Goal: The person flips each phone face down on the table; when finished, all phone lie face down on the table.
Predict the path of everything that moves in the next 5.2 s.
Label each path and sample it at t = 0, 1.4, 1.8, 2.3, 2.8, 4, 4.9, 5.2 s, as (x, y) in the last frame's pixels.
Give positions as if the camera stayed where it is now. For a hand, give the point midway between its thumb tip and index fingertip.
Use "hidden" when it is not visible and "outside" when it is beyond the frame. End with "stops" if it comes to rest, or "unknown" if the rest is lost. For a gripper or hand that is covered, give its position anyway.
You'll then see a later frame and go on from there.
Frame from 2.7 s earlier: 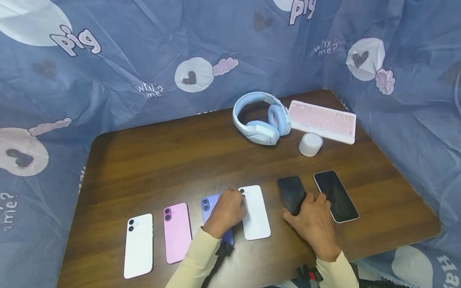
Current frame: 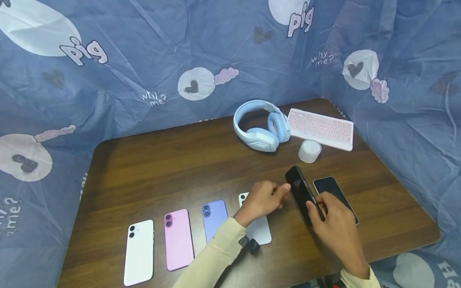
black phone: (304, 196) (292, 196) (294, 198) (294, 203) stops
left hand: (282, 190) (280, 188) (275, 192) (265, 190) (265, 192) (268, 195) (302, 199) (311, 195)
right hand: (306, 202) (297, 199) (300, 200) (301, 203) (300, 208) (332, 208) (330, 204) (329, 203)

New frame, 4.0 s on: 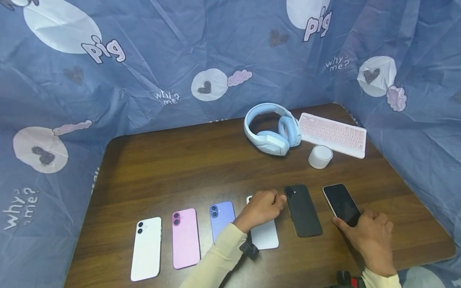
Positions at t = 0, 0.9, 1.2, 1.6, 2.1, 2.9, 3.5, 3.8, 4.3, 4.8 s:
white phone: (344, 208) (344, 208) (344, 208) (347, 203) (349, 201) (350, 198) (342, 198) (341, 198) (340, 196) (343, 199)
left hand: (277, 199) (312, 204) (322, 201) (329, 204) (330, 204) (337, 202) (337, 200) (336, 196) (329, 193) (327, 195)
right hand: (342, 216) (340, 211) (340, 210) (343, 207) (346, 203) (350, 202) (346, 205) (344, 205) (335, 202) (359, 199)

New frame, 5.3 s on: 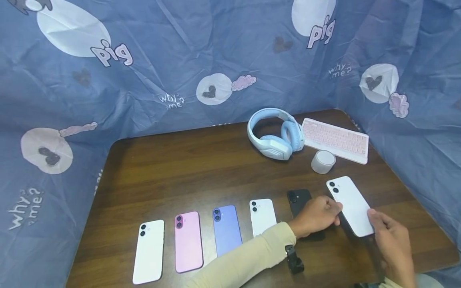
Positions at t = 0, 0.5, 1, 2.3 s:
white phone: (352, 206) (345, 208) (342, 209) (339, 209)
left hand: (332, 207) (328, 208) (327, 209) (310, 209)
right hand: (361, 207) (355, 210) (351, 212) (341, 201)

